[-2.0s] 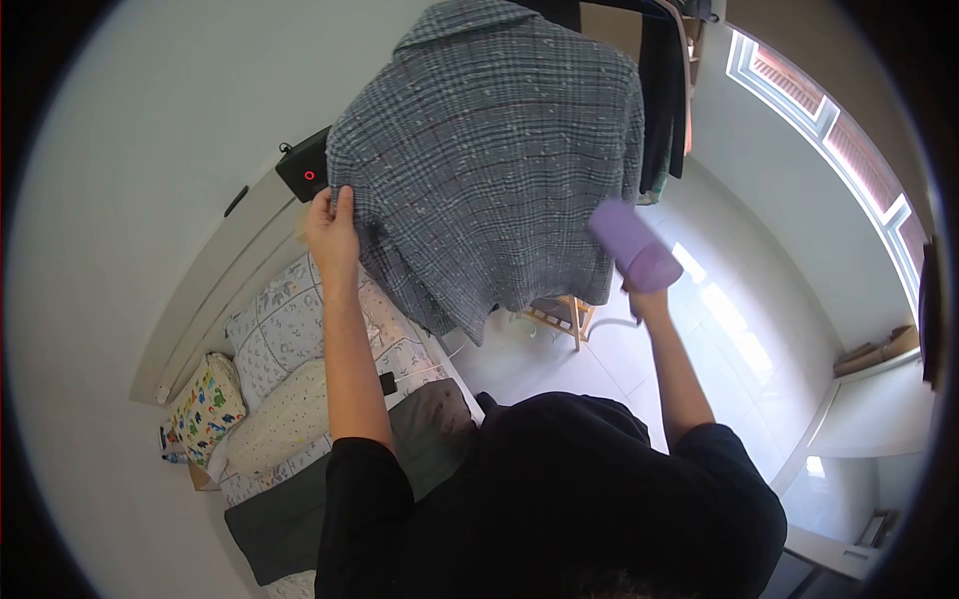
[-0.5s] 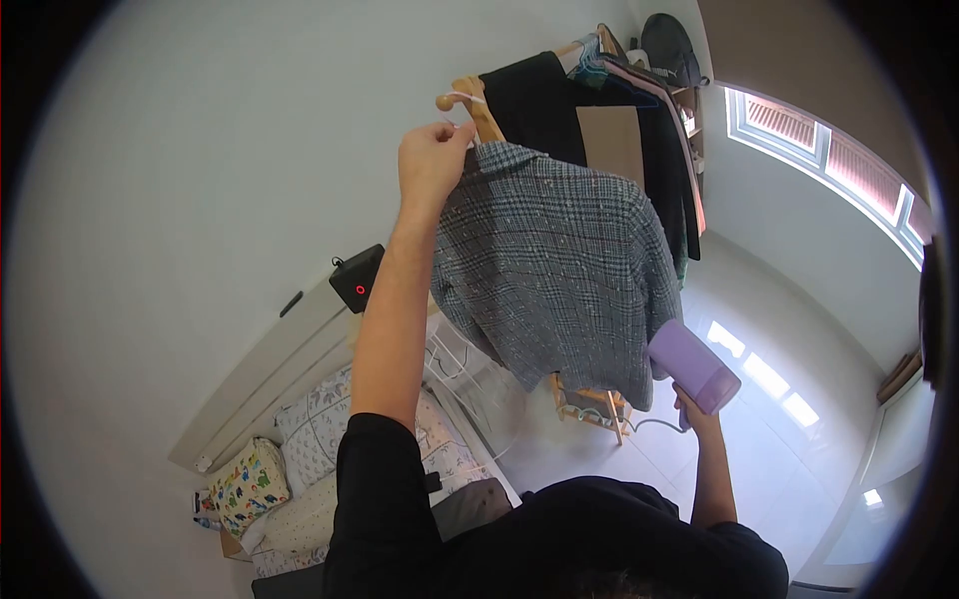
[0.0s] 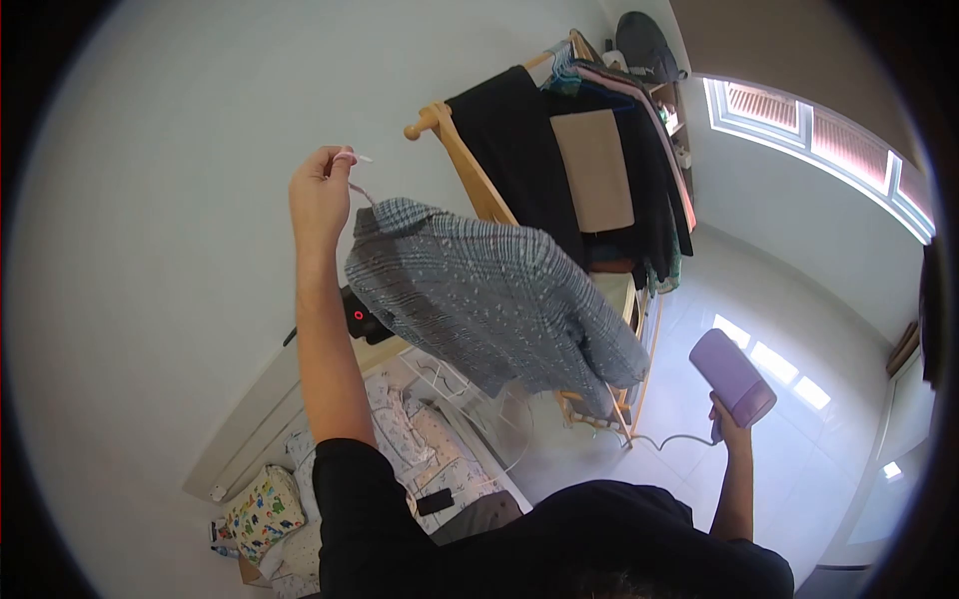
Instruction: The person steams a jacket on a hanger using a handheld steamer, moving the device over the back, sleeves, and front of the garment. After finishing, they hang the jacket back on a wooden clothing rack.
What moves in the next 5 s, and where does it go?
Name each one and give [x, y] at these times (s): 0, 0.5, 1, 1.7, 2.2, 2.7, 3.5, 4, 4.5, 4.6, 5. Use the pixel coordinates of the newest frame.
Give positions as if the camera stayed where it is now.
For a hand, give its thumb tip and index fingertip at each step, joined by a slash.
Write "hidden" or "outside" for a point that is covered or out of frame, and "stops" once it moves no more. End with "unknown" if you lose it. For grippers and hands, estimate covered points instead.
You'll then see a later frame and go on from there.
gray plaid jacket on pink hanger: [487, 299] [455, 392] [456, 430] [498, 419] [487, 414] [418, 382] [452, 315] [521, 267] [512, 272] [512, 272] [519, 287]
purple handheld steamer: [733, 380] [718, 364] [698, 361] [708, 368] [720, 380] [724, 375] [781, 366] [783, 379] [770, 367] [761, 362] [635, 360]
left hand: [347, 147]/[350, 158] [347, 257]/[350, 285] [379, 335]/[376, 364] [409, 367]/[408, 366] [391, 305]/[396, 315] [294, 275]/[299, 265] [328, 125]/[336, 115] [414, 101]/[412, 101] [403, 174]/[411, 182] [412, 208]/[414, 211] [443, 340]/[441, 335]
right hand: [712, 395]/[715, 399] [700, 382]/[703, 386] [680, 378]/[685, 382] [690, 385]/[694, 387] [701, 395]/[705, 398] [707, 388]/[709, 395] [757, 394]/[750, 365] [756, 403]/[753, 382] [742, 391]/[740, 375] [734, 388]/[733, 373] [624, 388]/[625, 381]

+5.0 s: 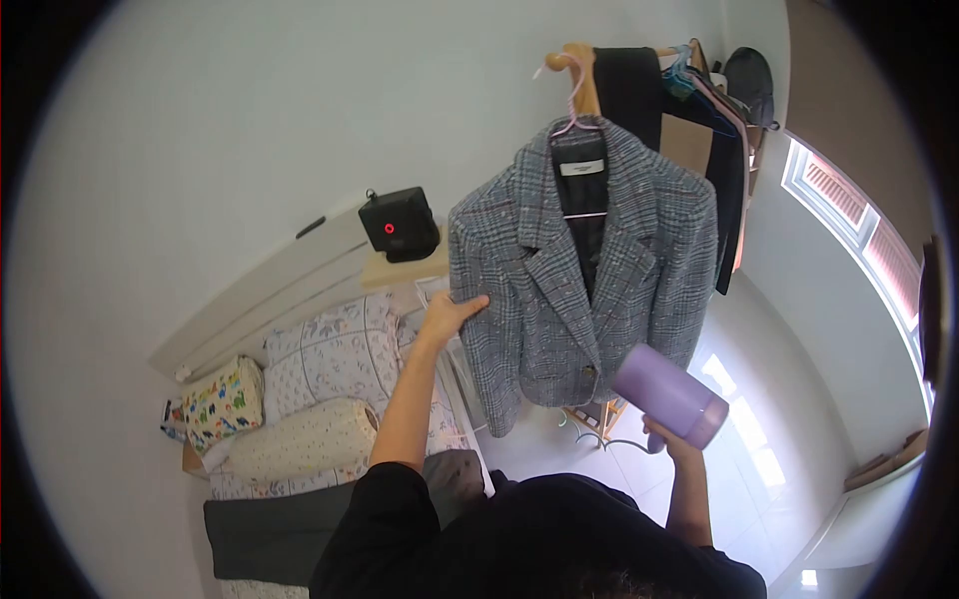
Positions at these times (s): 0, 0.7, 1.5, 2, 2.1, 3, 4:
gray plaid jacket on pink hanger: [581, 273] [607, 266] [592, 271] stops
purple handheld steamer: [670, 397] [549, 294] [525, 313] [488, 390] [504, 341] [494, 384] [479, 414]
left hand: [484, 301]/[481, 292] [459, 419]/[457, 416] [443, 433]/[446, 426] [435, 431]/[437, 421] [436, 432]/[439, 422] [435, 434]/[442, 424] [436, 425]/[445, 417]
right hand: [650, 420]/[653, 413] [553, 322]/[547, 309] [520, 344]/[519, 331] [490, 411]/[486, 395] [498, 379]/[495, 363] [501, 405]/[495, 390] [482, 426]/[481, 408]

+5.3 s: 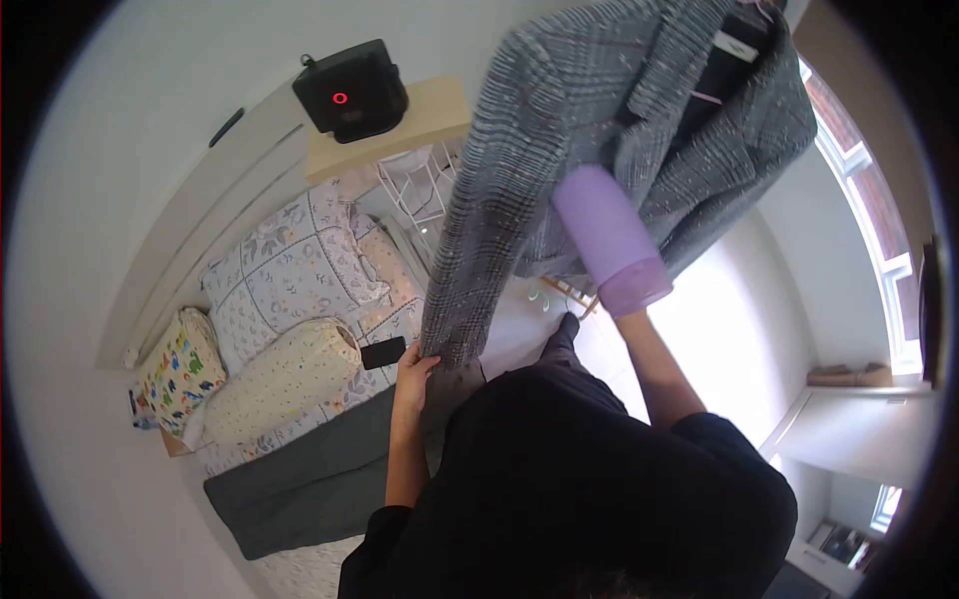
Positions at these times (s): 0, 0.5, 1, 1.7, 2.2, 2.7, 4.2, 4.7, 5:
gray plaid jacket on pink hanger: [629, 142] [616, 163] [618, 162] [624, 156] [623, 156] [616, 164] [596, 138] [590, 144] [590, 145]
purple handheld steamer: [611, 240] [610, 257] [582, 290] [592, 251] [553, 283] [656, 233] [673, 245] [681, 242] [664, 272]
left hand: [437, 358]/[437, 341] [425, 357]/[426, 339] [428, 351]/[430, 335] [431, 352]/[432, 335] [433, 355]/[433, 338] [433, 348]/[433, 331] [483, 352]/[478, 346] [504, 348]/[490, 343] [493, 348]/[482, 345]
right hand: [587, 274]/[591, 254] [594, 278]/[598, 260] [579, 307]/[583, 299] [565, 287]/[565, 269] [556, 299]/[560, 287] [631, 277]/[633, 261] [660, 269]/[668, 247] [672, 261]/[679, 235] [657, 287]/[660, 265]

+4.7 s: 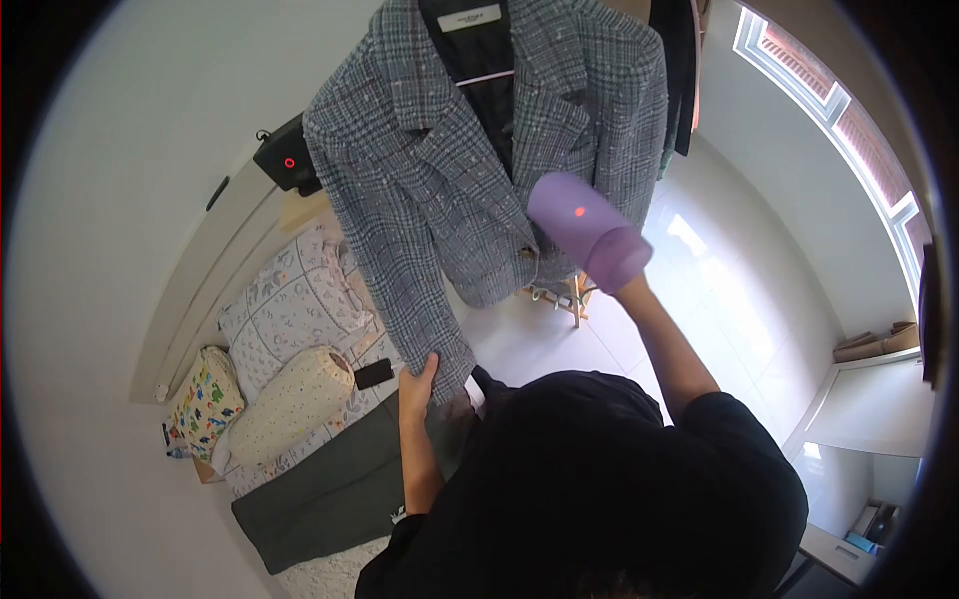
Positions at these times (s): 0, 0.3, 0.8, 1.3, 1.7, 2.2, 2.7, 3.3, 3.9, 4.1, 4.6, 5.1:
purple handheld steamer: [589, 231] [584, 265] [650, 177] [575, 307] [639, 182] [658, 215] [645, 265] [684, 160] [643, 274] [659, 233] [657, 141] [594, 275]
right hand: [583, 252]/[584, 224] [579, 280]/[579, 258] [642, 228]/[635, 215] [578, 319]/[584, 302] [619, 203]/[626, 194] [640, 236]/[646, 230] [632, 285]/[639, 275] [655, 176]/[659, 176] [629, 290]/[637, 292] [639, 250]/[647, 252] [630, 167]/[637, 158] [589, 291]/[592, 275]

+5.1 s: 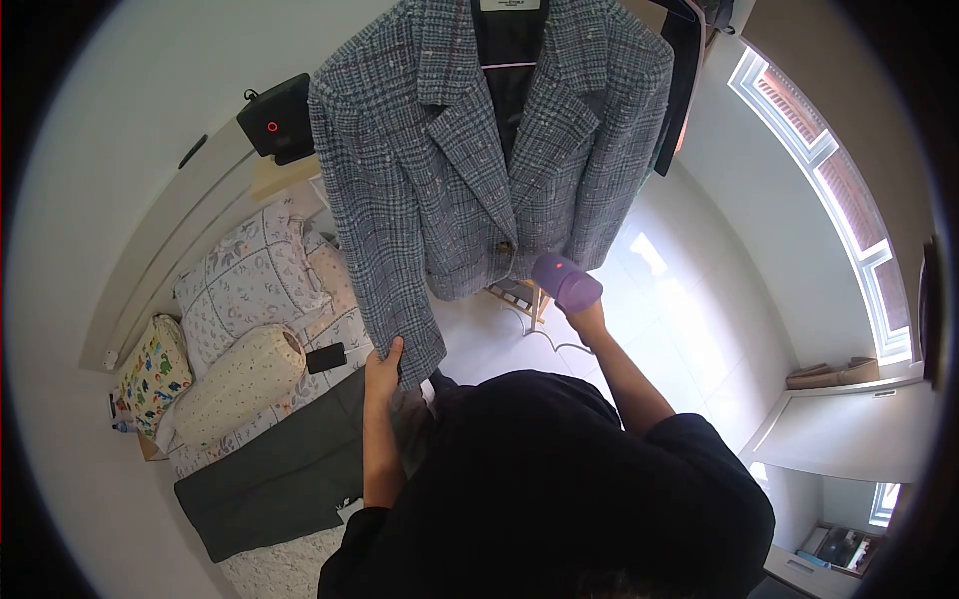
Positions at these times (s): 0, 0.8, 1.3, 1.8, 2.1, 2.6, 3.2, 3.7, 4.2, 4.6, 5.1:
purple handheld steamer: [566, 282] [601, 226] [554, 259] [604, 196] [539, 262] [608, 196] [539, 265] [627, 180] [543, 269] [606, 209] [587, 249]
right hand: [560, 296]/[564, 281] [585, 255]/[582, 234] [543, 282]/[544, 263] [584, 236]/[580, 218] [535, 284]/[540, 262] [576, 238]/[576, 212] [537, 287]/[537, 266] [601, 209]/[602, 188] [540, 290]/[539, 269] [592, 244]/[591, 223] [582, 269]/[583, 253]

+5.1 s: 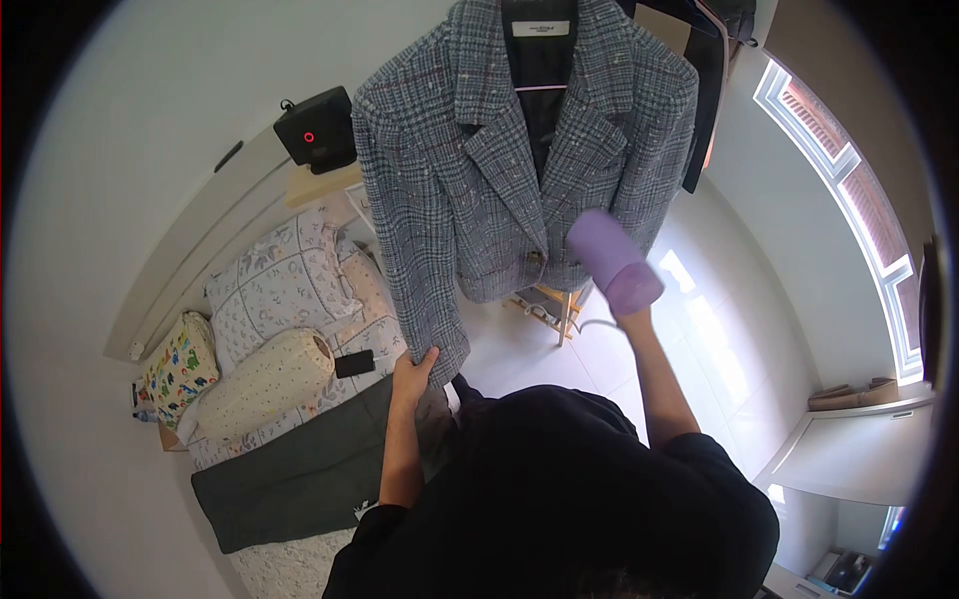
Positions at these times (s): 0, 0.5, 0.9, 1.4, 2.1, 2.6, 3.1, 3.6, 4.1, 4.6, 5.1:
gray plaid jacket on pink hanger: [527, 168] [570, 159] [621, 160] [553, 237] [381, 249] [406, 242] [582, 223] [622, 158] [574, 149] [571, 144] [540, 148]
purple handheld steamer: [614, 262] [646, 310] [680, 331] [719, 325] [711, 314] [768, 324] [782, 381] [770, 386] [766, 359] [743, 304] [613, 180]
left hand: [435, 348]/[428, 343] [466, 54]/[454, 44] outside outside [233, 70]/[219, 119] unknown
right hand: [608, 282]/[610, 266] [630, 328]/[642, 318] [662, 346]/[671, 341] [695, 333]/[698, 335] [689, 319]/[694, 318] [742, 337]/[738, 316] [753, 383]/[759, 353] [741, 393]/[753, 360] [741, 372]/[754, 333] [713, 320]/[719, 306] [583, 199]/[586, 197]

